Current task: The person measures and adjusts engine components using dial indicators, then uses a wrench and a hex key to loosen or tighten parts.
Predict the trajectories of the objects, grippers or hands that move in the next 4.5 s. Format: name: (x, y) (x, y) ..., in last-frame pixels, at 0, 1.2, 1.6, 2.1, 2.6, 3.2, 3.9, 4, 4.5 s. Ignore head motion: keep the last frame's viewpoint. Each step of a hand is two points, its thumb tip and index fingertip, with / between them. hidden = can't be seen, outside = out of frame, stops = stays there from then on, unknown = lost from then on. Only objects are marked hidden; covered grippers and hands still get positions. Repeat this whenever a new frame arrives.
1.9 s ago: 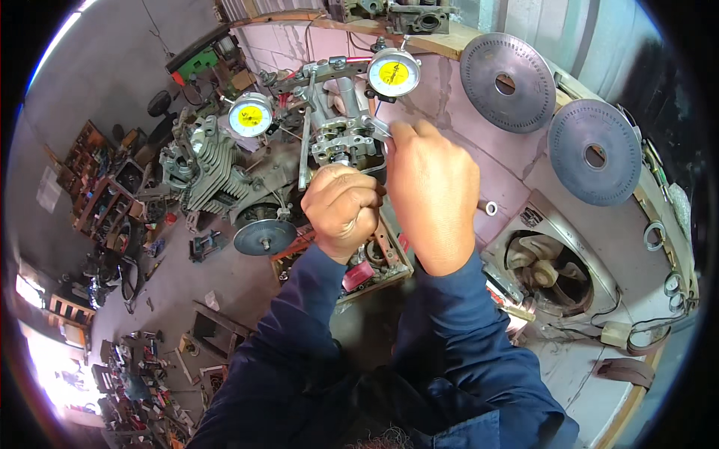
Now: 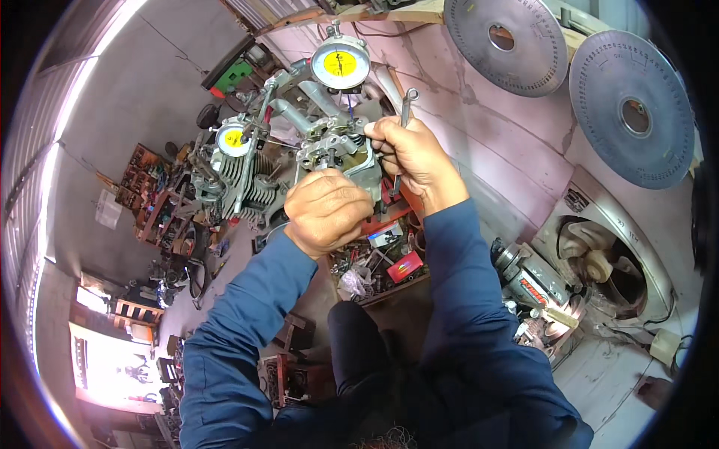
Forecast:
silver offset ring wrench: (403, 135) (402, 136) (403, 133) (407, 136) (405, 133) (395, 122) (492, 321) (484, 354) hidden
silver cylindrical camshaft knob: (326, 168) hidden hidden hidden (329, 165) (328, 178) (327, 193) stops
left hand: (363, 212)/(367, 206) (357, 190)/(359, 204) (363, 196)/(365, 206) (364, 199)/(369, 204) (365, 204)/(371, 206) (362, 209)/(368, 203) (411, 333)/(416, 318) (403, 328)/(404, 317) (388, 337)/(391, 333)
right hand: (371, 126)/(373, 139) (372, 125)/(372, 138) (372, 124)/(376, 135) (375, 123)/(375, 134) (373, 122)/(380, 134) (399, 128)/(403, 125) (479, 345)/(475, 334) (472, 367)/(472, 364) (483, 347)/(483, 347)

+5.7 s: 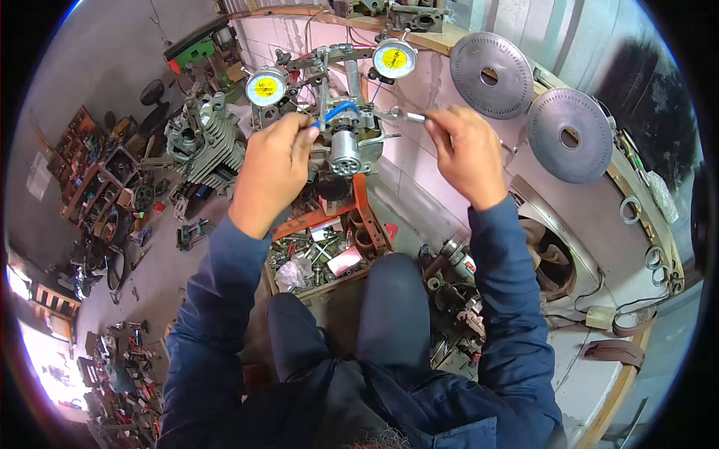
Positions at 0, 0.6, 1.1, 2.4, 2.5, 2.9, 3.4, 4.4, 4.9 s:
silver offset ring wrench: (433, 121) (404, 101) (398, 103) hidden hidden hidden hidden (414, 105) (412, 108)
blue hex key: (334, 112) (348, 94) (348, 90) (295, 101) (303, 94) (311, 97) (310, 106) (328, 108) (330, 107)
left hand: (314, 130)/(311, 124) (333, 110)/(325, 105) (333, 104)/(319, 105) (310, 99)/(299, 85) (313, 97)/(308, 82) (301, 95)/(297, 91) (313, 104)/(313, 97) (325, 111)/(320, 109) (329, 113)/(322, 112)
right hand: (429, 127)/(432, 124) (404, 103)/(409, 103) (408, 111)/(408, 108) (396, 86)/(396, 75) (401, 84)/(399, 72) (385, 88)/(385, 79) (386, 96)/(392, 89) (418, 112)/(407, 100) (411, 113)/(412, 111)

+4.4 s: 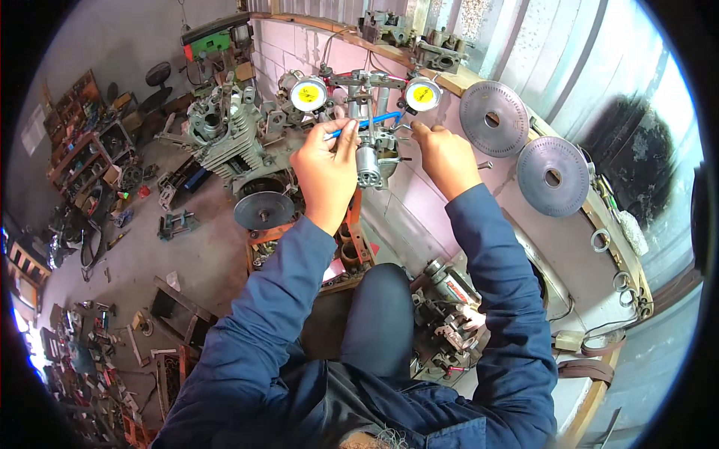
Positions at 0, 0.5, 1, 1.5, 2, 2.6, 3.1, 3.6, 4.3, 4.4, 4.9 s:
silver offset ring wrench: (425, 134) (423, 136) (426, 139) (445, 188) (395, 357) hidden hidden hidden hidden hidden hidden
blue hex key: (366, 123) (368, 123) (364, 119) (387, 215) (391, 354) hidden hidden hidden hidden hidden hidden
silver cylindrical camshaft knob: (367, 167) (367, 167) (367, 167) (367, 167) (367, 167) (373, 151) stops
left hand: (354, 125)/(348, 123) (357, 128)/(349, 126) (345, 118)/(342, 119) (350, 198)/(349, 193) (367, 196)/(370, 166) (368, 189)/(381, 184) (372, 202)/(376, 199) (379, 191)/(389, 188) (369, 178)/(381, 176) (369, 176)/(380, 175) (362, 165)/(369, 171)
right hand: (427, 141)/(419, 128) (422, 140)/(422, 138) (417, 138)/(422, 146) (421, 194)/(415, 201) (394, 366)/(398, 364) (381, 348)/(386, 344) (422, 260)/(417, 257) (396, 136)/(388, 147) (389, 135)/(386, 145) stops

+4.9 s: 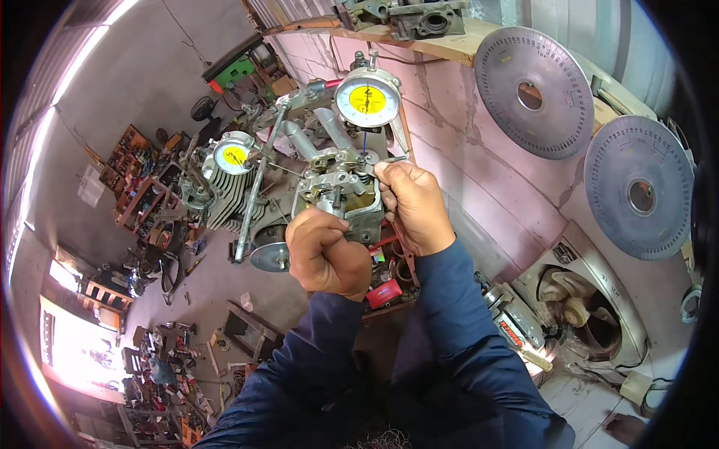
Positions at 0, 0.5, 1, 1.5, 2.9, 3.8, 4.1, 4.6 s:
silver offset ring wrench: hidden hidden hidden hidden hidden (460, 341) (383, 304) (313, 252)
blue hex key: hidden hidden hidden hidden hidden (453, 363) (432, 326) (480, 295)
silver cylindrical camshaft knob: (329, 209) (330, 209) (327, 207) (328, 206) (328, 228) stops
left hand: (327, 224)/(334, 234) (317, 221)/(325, 233) (354, 230)/(359, 238) (343, 225)/(352, 234) (344, 344)/(351, 352) (401, 370)/(411, 360) (398, 331)/(406, 332) (304, 266)/(316, 258)
right hand: (380, 164)/(379, 180) (381, 165)/(381, 178) (382, 164)/(382, 176) (384, 163)/(384, 173) (448, 366)/(449, 365) (438, 369)/(443, 365) (415, 350)/(413, 336) (451, 312)/(460, 294)

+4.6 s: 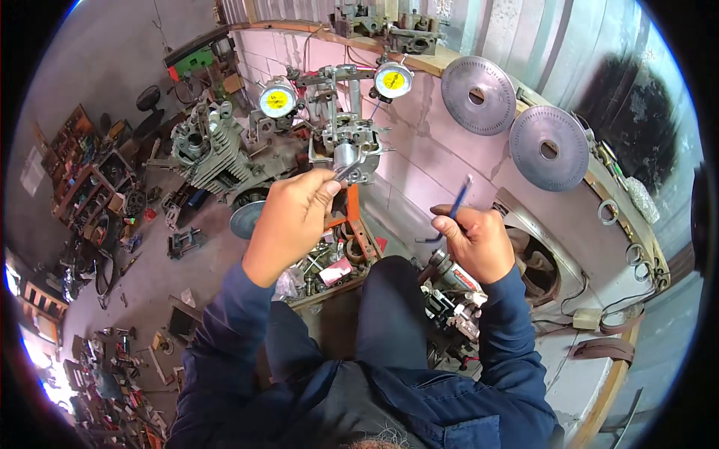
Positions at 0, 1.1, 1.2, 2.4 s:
silver offset ring wrench: (340, 176) (344, 139) (346, 139) (317, 120)
blue hex key: (455, 210) (388, 115) stops
left hand: (335, 185)/(337, 185) (334, 138)/(337, 130) (337, 139)/(341, 131) (291, 124)/(287, 123)
right hand: (438, 222)/(439, 215) (389, 125)/(383, 111) (385, 125)/(378, 111) (395, 124)/(391, 119)

